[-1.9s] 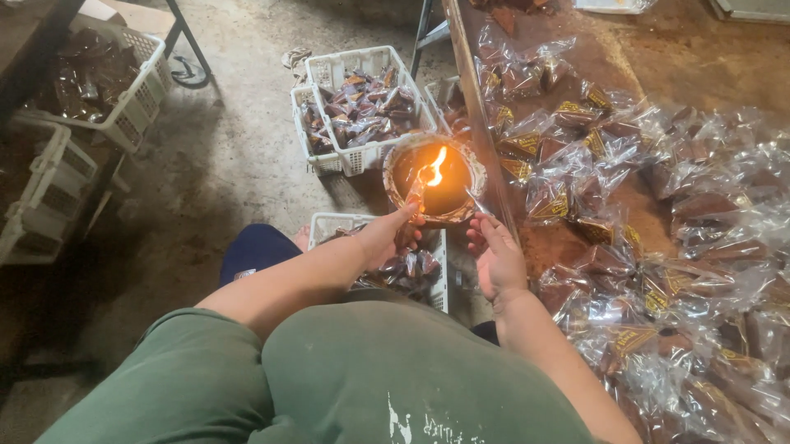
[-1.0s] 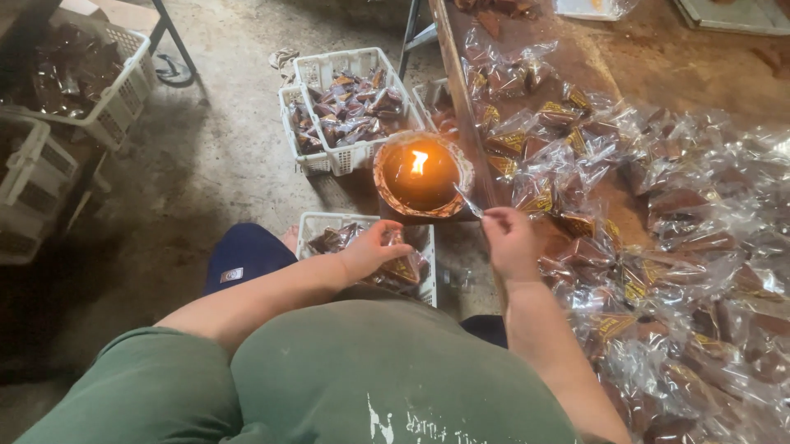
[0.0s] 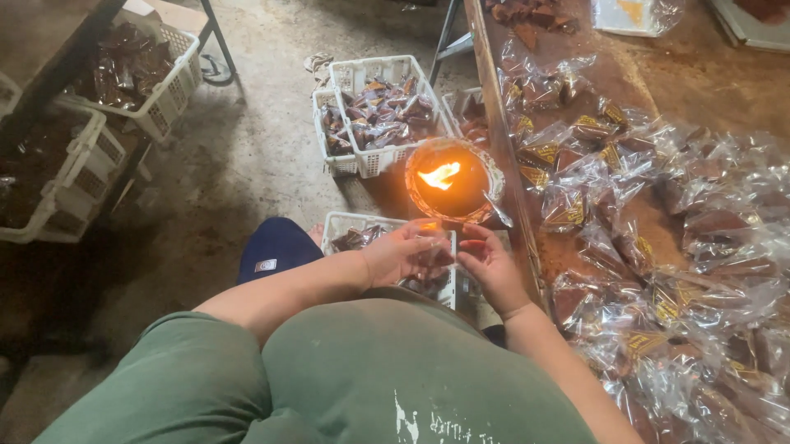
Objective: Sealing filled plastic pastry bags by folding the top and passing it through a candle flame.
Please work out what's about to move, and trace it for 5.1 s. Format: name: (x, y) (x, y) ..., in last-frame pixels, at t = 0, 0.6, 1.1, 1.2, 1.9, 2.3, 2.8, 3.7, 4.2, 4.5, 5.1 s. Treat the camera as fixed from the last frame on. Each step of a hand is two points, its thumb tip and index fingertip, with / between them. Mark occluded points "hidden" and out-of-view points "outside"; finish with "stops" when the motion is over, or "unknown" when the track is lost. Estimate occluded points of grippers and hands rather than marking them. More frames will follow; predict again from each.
clear plastic bag with brown pastry: (431, 247) (433, 249) (441, 260) (443, 252) (432, 258) (439, 267) (444, 260) (442, 205) (453, 248) (449, 272) (424, 267)
clear plastic bag with brown pastry: (602, 253) (602, 253) (602, 253) (602, 253) (602, 253) (602, 253) (602, 253) (602, 253) (602, 253) (602, 253) (584, 220)
left hand: (435, 242)/(441, 225) (433, 254)/(441, 234) (443, 284)/(446, 241) (443, 267)/(440, 239) (434, 246)/(435, 244) (441, 255)/(438, 254) (436, 271)/(447, 244) (447, 211)/(448, 230) (454, 265)/(452, 239) (452, 262)/(459, 250) (430, 252)/(426, 250)
right hand: (455, 260)/(462, 228) (445, 269)/(463, 233) (466, 243)/(472, 258) (466, 244)/(467, 257) (450, 254)/(441, 248) (467, 254)/(493, 212) (467, 247)/(468, 256) (507, 227)/(500, 220) (478, 238)/(472, 234) (461, 247)/(463, 259) (589, 226)/(602, 218)

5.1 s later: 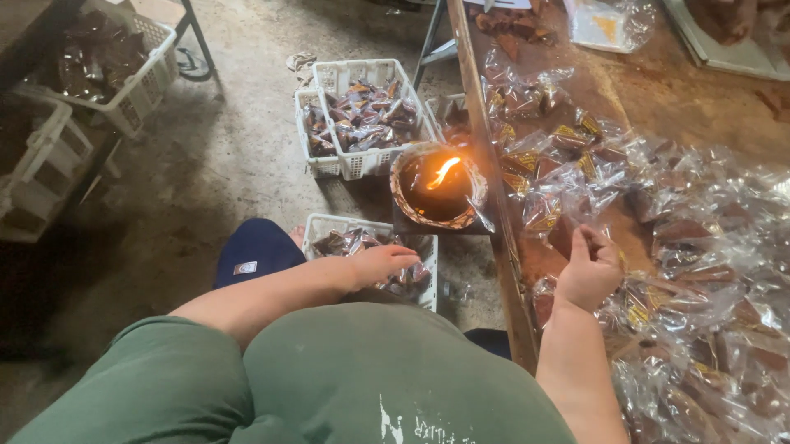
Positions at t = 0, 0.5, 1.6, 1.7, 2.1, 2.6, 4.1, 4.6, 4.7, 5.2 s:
clear plastic bag with brown pastry: (569, 231) (424, 261) (440, 264) (444, 250) (429, 205) (434, 249) hidden hidden hidden hidden
bunch of bagged pastries: hidden hidden hidden hidden hidden (645, 353) (593, 310) (577, 273) (584, 263) (584, 263)
clear plastic bag with brown pastry: hidden hidden hidden hidden hidden hidden hidden hidden (613, 265) (546, 236)
left hand: (418, 259)/(413, 257) (425, 260)/(422, 246) (442, 286)/(430, 260) (438, 272)/(428, 258) (423, 215)/(429, 233) (435, 262)/(426, 233) (313, 233)/(324, 246) (293, 265)/(308, 260) (296, 236)/(304, 242) (358, 231)/(364, 231)
right hand: (572, 236)/(584, 228) (471, 250)/(484, 224) (480, 246)/(473, 240) (499, 238)/(493, 233) (494, 235)/(485, 229) (463, 246)/(458, 255) (596, 284)/(612, 288) (611, 246)/(596, 245) (628, 249)/(606, 251) (558, 237)/(555, 237)

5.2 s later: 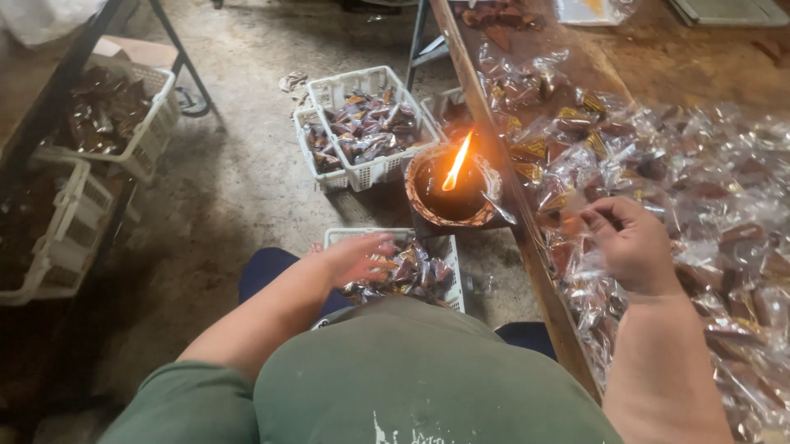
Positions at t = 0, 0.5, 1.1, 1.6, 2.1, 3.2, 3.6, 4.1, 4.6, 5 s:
clear plastic bag with brown pastry: (573, 216) (445, 241) (448, 255) (455, 268) (454, 259) (449, 215) (455, 253) (431, 266) hidden hidden
clear plastic bag with brown pastry: hidden hidden hidden hidden hidden hidden (573, 248) (566, 238) (570, 206) (462, 240)
left hand: (385, 238)/(389, 237) (449, 254)/(444, 229) (448, 255)/(445, 243) (448, 260)/(446, 260) (459, 271)/(453, 243) (457, 230)/(460, 246) (459, 255)/(450, 226) (432, 251)/(419, 243) (440, 253)/(436, 248) (453, 253)/(451, 235)
right hand: (586, 215)/(582, 216) (486, 242)/(487, 245) (473, 255)/(468, 251) (486, 249)/(496, 206) (474, 245)/(472, 252) (507, 219)/(493, 217) (469, 245)/(468, 253) (541, 241)/(555, 231) (545, 228)/(566, 208) (489, 253)/(490, 227)

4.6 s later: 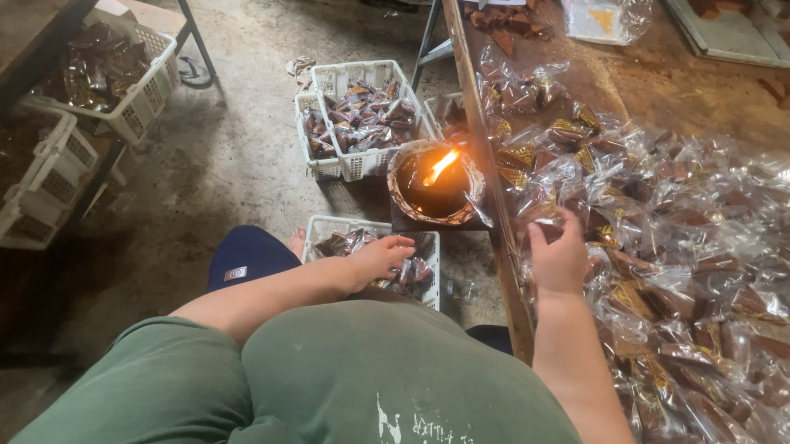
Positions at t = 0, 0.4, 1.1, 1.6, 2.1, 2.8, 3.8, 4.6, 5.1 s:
clear plastic bag with brown pastry: (543, 216) (429, 235) (430, 267) (430, 259) (436, 231) (446, 249) hidden hidden hidden
clear plastic bag with brown pastry: hidden (543, 249) (543, 249) (543, 249) (543, 249) (543, 249) (537, 239) (434, 258) (424, 255)
left hand: (412, 250)/(411, 245) (424, 250)/(425, 232) (433, 263)/(426, 260) (435, 284)/(430, 256) (430, 258)/(426, 263) (433, 260)/(429, 252) (410, 262)/(410, 247) (431, 264)/(426, 248) (421, 249)/(410, 245)
right hand: (519, 236)/(543, 220) (458, 254)/(462, 228) (445, 254)/(440, 239) (449, 250)/(454, 255) (490, 225)/(488, 213) (456, 235)/(449, 234) (533, 235)/(550, 231) (482, 243)/(478, 219) (449, 248)/(451, 259)

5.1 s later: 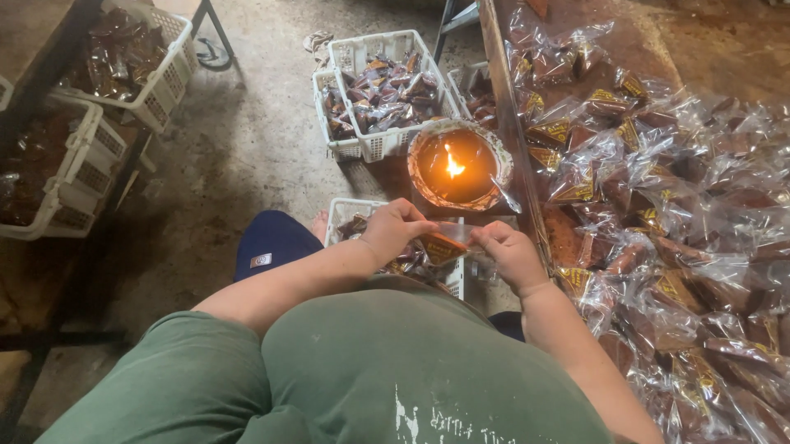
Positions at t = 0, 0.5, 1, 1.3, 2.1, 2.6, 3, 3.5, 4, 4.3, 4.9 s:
clear plastic bag with brown pastry: (443, 242) (455, 238) (442, 195) (448, 201) (444, 256) (438, 262) hidden hidden hidden hidden hidden
clear plastic bag with brown pastry: hidden hidden hidden hidden hidden (579, 242) (452, 253) (447, 243) (443, 245) (452, 253) (450, 229)
left hand: (442, 234)/(430, 230) (458, 266)/(452, 246) (438, 195)/(446, 213) (444, 208)/(449, 223) (442, 244)/(426, 221) (437, 256)/(434, 243) (450, 273)/(453, 237) (449, 250)/(445, 236) (440, 234)/(434, 230) (451, 259)/(450, 245) (455, 248)/(454, 247)
right hand: (471, 233)/(473, 244) (483, 225)/(482, 212) (520, 208)/(504, 202) (502, 212)/(490, 207) (535, 219)/(549, 224) (560, 248)/(573, 243) (451, 277)/(456, 225) (475, 236)/(484, 227) (464, 242)/(468, 248) (463, 237)/(469, 248) (519, 210)/(507, 204)

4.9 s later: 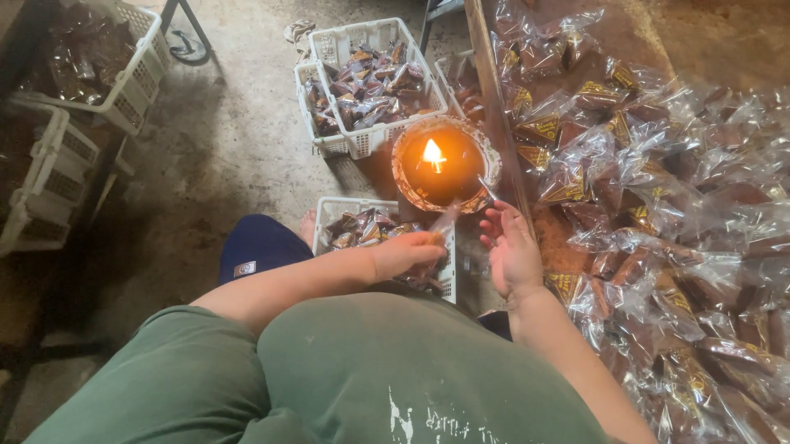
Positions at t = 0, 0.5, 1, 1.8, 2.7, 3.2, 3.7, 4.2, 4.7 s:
clear plastic bag with brown pastry: (439, 231) (429, 202) (435, 238) (422, 254) hidden hidden hidden hidden hidden
clear plastic bag with brown pastry: (589, 221) (589, 221) (589, 221) (566, 219) (424, 254) (443, 262) (454, 245) (425, 199) (449, 243)
left hand: (443, 253)/(443, 251) (434, 210)/(445, 224) (436, 237)/(427, 222) (420, 246)/(418, 236) (436, 257)/(431, 247) (447, 296)/(439, 258) (446, 268)/(443, 251) (427, 200)/(430, 230) (434, 254)/(431, 222)
right hand: (508, 213)/(496, 206) (492, 217)/(479, 212) (448, 245)/(447, 252) (556, 229)/(574, 211) (442, 260)/(450, 245) (465, 237)/(464, 251) (500, 222)/(488, 217) (507, 217)/(491, 214) (470, 228)/(466, 229)

